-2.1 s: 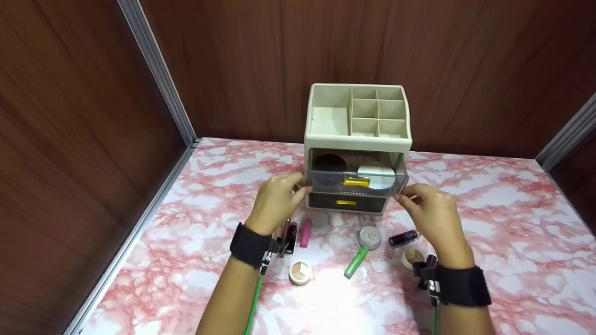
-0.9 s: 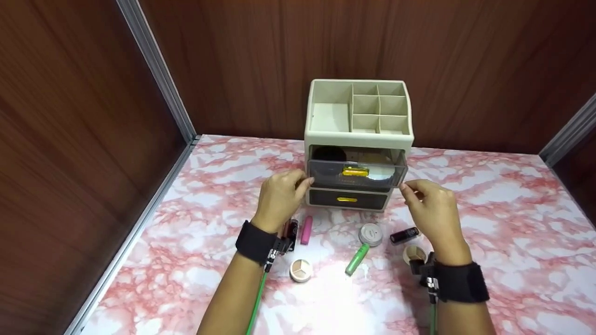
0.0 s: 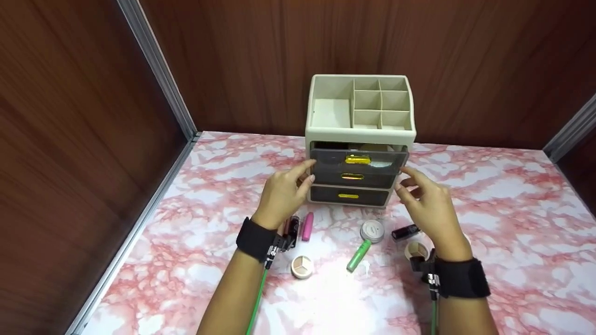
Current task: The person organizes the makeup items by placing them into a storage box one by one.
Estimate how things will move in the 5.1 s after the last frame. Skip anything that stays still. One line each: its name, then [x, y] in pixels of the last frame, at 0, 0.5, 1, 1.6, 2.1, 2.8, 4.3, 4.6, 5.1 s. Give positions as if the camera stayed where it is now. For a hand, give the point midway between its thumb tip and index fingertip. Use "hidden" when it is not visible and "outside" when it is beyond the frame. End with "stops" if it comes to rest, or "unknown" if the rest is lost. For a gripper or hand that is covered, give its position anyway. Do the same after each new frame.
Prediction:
smoky clear drawer with gold handle: [353, 177] [353, 177] [353, 177] [353, 177] [353, 177] [352, 177] [356, 200] stops
left hand: [319, 166] [320, 165] [320, 167] [312, 170] [304, 160] [311, 171] [306, 176] [309, 172] [310, 171]
right hand: [403, 173] [399, 172] [396, 174] [397, 174] [373, 179] [363, 175] [365, 226] [372, 227] [443, 215]

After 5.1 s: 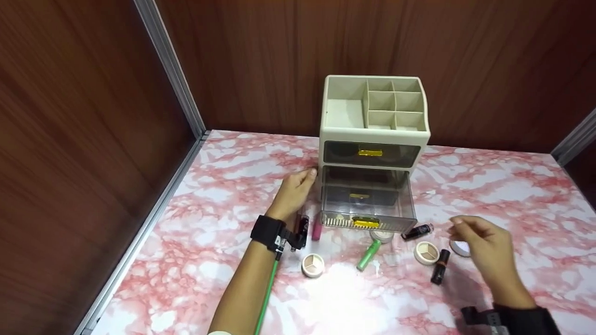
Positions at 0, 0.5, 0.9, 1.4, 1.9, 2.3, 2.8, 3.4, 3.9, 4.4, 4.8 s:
round white compact: [462, 245] [462, 243] [464, 241] [465, 236] [454, 226] [445, 218] [419, 204] [370, 196] [352, 196] [341, 197] [339, 200]
right hand: [455, 216] [464, 223] [460, 230] [458, 228] [452, 215] [443, 207] [412, 196] [365, 191] [347, 190] [336, 191] [336, 195]

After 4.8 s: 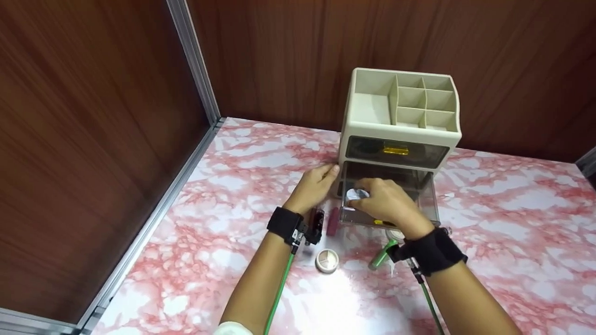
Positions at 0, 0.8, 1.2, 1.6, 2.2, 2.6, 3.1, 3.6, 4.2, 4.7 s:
round three-shade concealer pot: [444, 256] [444, 256] [444, 256] [444, 256] [444, 256] [444, 256] [444, 256] [443, 255] [443, 254] [454, 244]
right hand: [356, 191] [351, 194] [356, 188] [380, 185] [415, 188] [443, 197] [452, 211] [445, 233] [442, 248] [451, 236]

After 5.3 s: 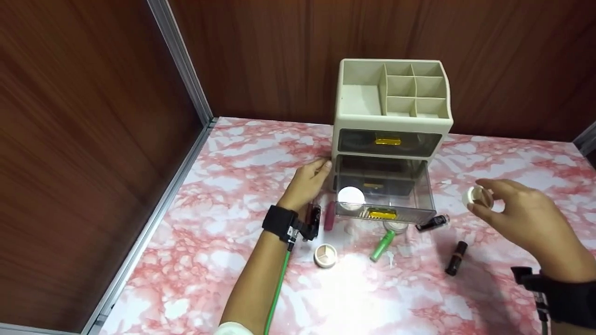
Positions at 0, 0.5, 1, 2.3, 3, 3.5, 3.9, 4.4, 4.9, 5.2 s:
round three-shade concealer pot: [478, 198] [438, 184] [399, 187] [379, 195] [378, 199] stops
right hand: [478, 190] [438, 178] [397, 181] [374, 189] [376, 194] [376, 196] [376, 195] [377, 187] [371, 198] [366, 210]

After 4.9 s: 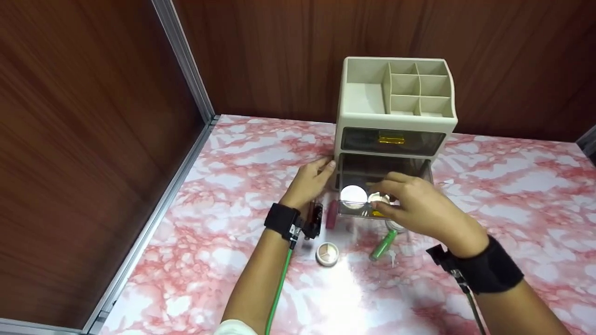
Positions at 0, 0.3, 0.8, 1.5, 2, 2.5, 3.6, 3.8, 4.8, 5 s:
round three-shade concealer pot: [327, 254] [327, 254] [327, 254] [327, 255] [327, 254] [328, 254] [343, 253] [346, 252] [371, 215] [383, 201]
right hand: [374, 196] [369, 209] [355, 230] [336, 251] [332, 255] [332, 256] [343, 251] [345, 250] [373, 214] [384, 199]

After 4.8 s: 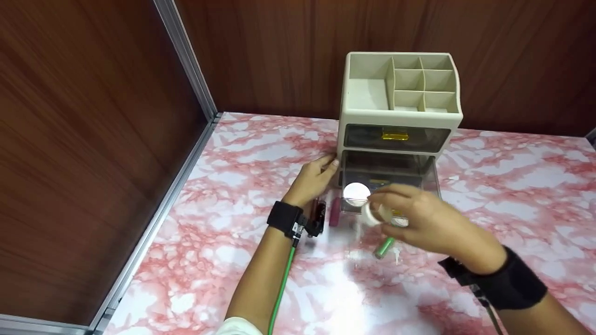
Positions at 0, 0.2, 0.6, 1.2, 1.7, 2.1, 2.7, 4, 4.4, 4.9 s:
round three-shade concealer pot: [374, 213] [387, 199] [402, 185] [411, 186] [409, 191] [410, 191] [412, 196] [415, 203] stops
right hand: [376, 212] [387, 196] [401, 182] [409, 182] [410, 192] [406, 192] [409, 193] [452, 155] [438, 190] [415, 209]

